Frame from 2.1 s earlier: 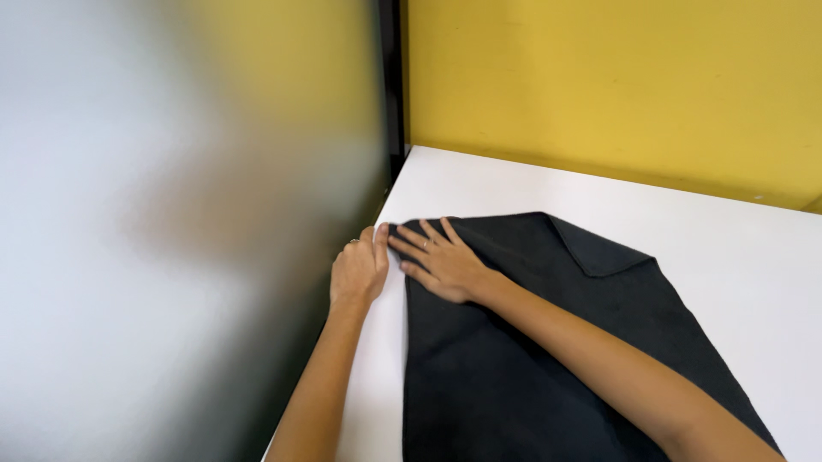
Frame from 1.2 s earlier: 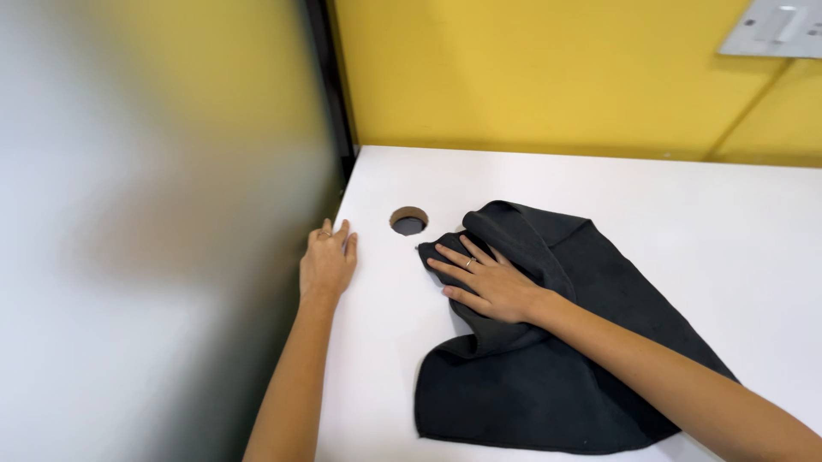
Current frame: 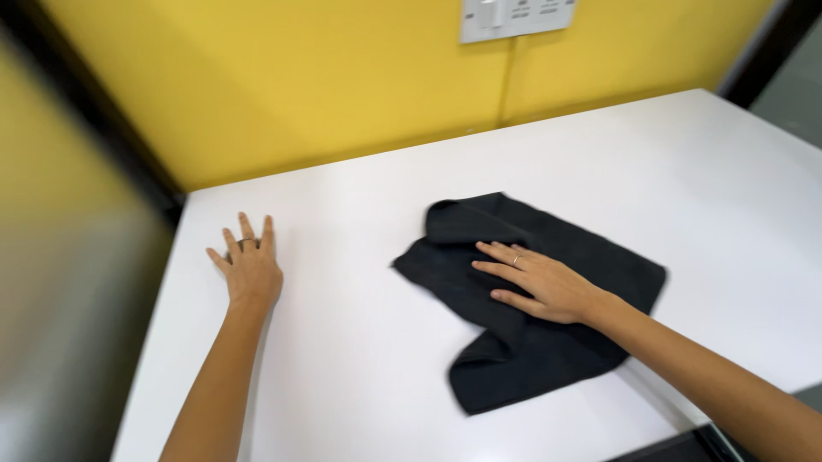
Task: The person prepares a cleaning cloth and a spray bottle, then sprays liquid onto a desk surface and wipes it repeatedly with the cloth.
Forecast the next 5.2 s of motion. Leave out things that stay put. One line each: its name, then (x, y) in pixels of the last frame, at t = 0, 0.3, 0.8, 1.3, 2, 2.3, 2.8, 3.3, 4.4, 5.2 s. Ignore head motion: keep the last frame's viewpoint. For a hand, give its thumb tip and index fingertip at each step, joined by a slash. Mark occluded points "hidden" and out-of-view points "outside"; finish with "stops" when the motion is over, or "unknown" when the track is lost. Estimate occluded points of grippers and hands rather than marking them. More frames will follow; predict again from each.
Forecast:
black cleaning cloth: (533, 298) (506, 298) (548, 252) stops
clear spray bottle with blue nozzle: hidden outside outside outside outside outside outside outside (532, 208) (449, 270)
left hand: (275, 256)/(269, 217) (484, 220)/(463, 177) (672, 263)/(662, 195) (677, 269)/(683, 190) (754, 252)/(731, 182) outside outside (713, 168)/(667, 132) (322, 347)/(279, 335) (220, 405)/(221, 365)
right hand: (495, 297)/(477, 266) (618, 266)/(606, 230) (698, 283)/(697, 226) (718, 287)/(712, 229) outside outside outside outside (504, 227)/(495, 217) (398, 343)/(398, 336)

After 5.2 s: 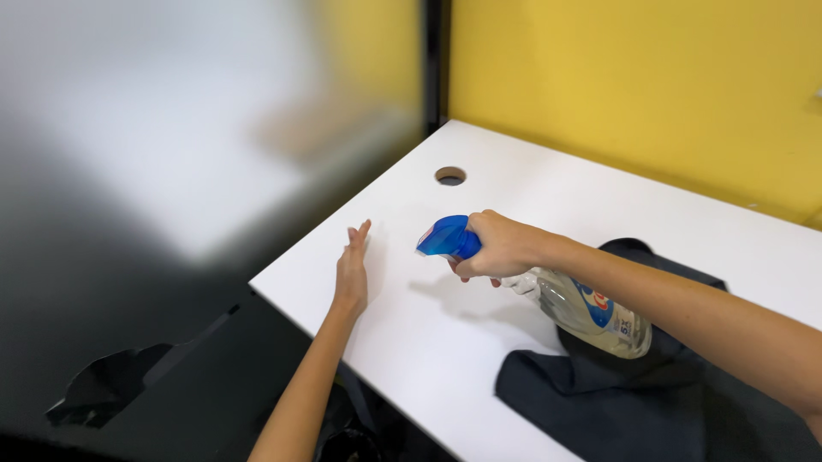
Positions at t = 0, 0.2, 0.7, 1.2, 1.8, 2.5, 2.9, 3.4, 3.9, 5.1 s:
clear spray bottle with blue nozzle: (559, 294) (532, 286) (556, 264) (599, 234) (600, 221) (572, 181) (562, 162) (709, 216) outside outside
left hand: (353, 230)/(369, 221) (330, 227)/(364, 217) (365, 201)/(395, 209) (448, 177)/(455, 188) (456, 166)/(458, 176) (450, 155)/(448, 162) (440, 140)/(442, 156) (597, 138)/(598, 143) outside outside
right hand: (461, 272)/(466, 271) (435, 269)/(441, 269) (463, 227)/(461, 224) (523, 185)/(531, 189) (530, 172)/(538, 174) (522, 125)/(530, 128) (519, 108)/(526, 107) (662, 134)/(659, 109) outside unknown

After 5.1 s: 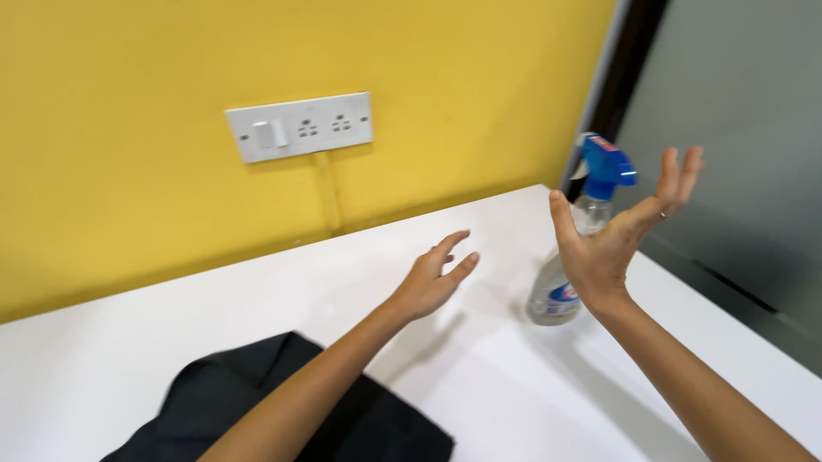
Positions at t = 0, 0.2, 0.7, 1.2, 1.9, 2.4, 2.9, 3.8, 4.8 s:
black cleaning cloth: (283, 411) (283, 411) (298, 453) (295, 459) (241, 439) (179, 400) (135, 377) (81, 405) (136, 376)
left hand: (476, 257)/(468, 235) (368, 279)/(365, 276) (198, 408)/(193, 386) (186, 459)/(168, 427) outside outside outside outside outside
right hand: (550, 193)/(657, 156) (428, 235)/(460, 186) (265, 398)/(249, 369) (269, 388)/(273, 376) outside/(55, 436) outside outside outside (13, 346)/(11, 318)

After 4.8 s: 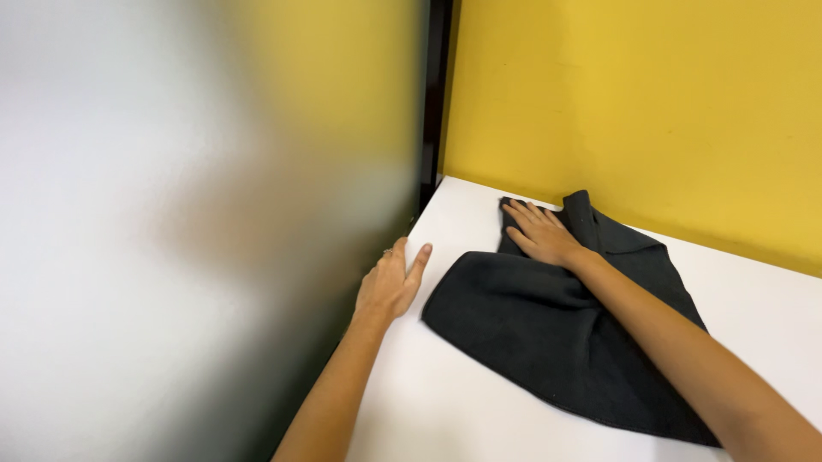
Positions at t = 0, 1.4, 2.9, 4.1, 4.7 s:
black cleaning cloth: (584, 321) (550, 310) outside outside outside
left hand: (427, 246)/(400, 238) (415, 234)/(399, 231) outside outside outside
right hand: (511, 232)/(508, 206) (409, 247)/(416, 214) outside outside outside

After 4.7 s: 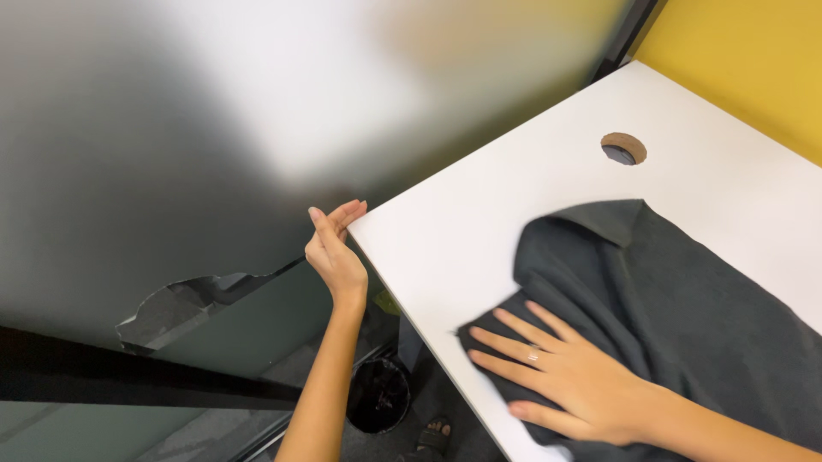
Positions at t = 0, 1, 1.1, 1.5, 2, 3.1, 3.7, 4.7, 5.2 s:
black cleaning cloth: (655, 340) (645, 272) (643, 264) (626, 290) (578, 323) (634, 247) (578, 310) outside outside
left hand: (311, 213)/(356, 206) (319, 215)/(358, 207) (320, 215)/(359, 207) (312, 222)/(357, 209) (311, 228)/(345, 207) (355, 190)/(386, 195) (328, 193)/(377, 188) (424, 201)/(420, 221) (419, 207)/(419, 222)
right hand: (506, 408)/(472, 348) (524, 147)/(525, 117) (535, 134)/(545, 106) (463, 186)/(473, 146) (371, 263)/(353, 227) (546, 108)/(561, 88) (392, 252)/(404, 203) outside (502, 382)/(552, 337)

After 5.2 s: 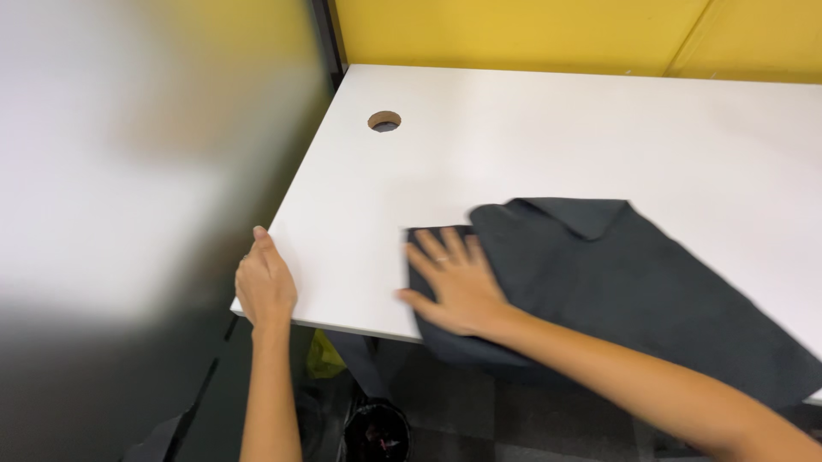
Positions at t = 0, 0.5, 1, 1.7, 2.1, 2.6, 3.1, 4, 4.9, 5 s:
black cleaning cloth: (597, 295) (522, 310) outside (647, 282) (512, 257) (452, 223) (438, 168) (434, 150) (521, 162) (511, 161)
left hand: (260, 232)/(274, 247) (261, 231)/(273, 247) (258, 232)/(265, 248) (269, 231)/(266, 238) (361, 192)/(358, 164) (390, 145)/(362, 128) (381, 91)/(359, 77) (386, 77)/(366, 63) (485, 90)/(467, 75) (476, 90)/(459, 74)
right hand: (406, 298)/(415, 248) (366, 320)/(354, 277) (705, 292)/(701, 251) (498, 201)/(502, 166) (373, 168)/(377, 147) (437, 182)/(438, 155) (419, 115)/(430, 93) (426, 98)/(435, 78) (520, 115)/(538, 98) (510, 115)/(528, 97)

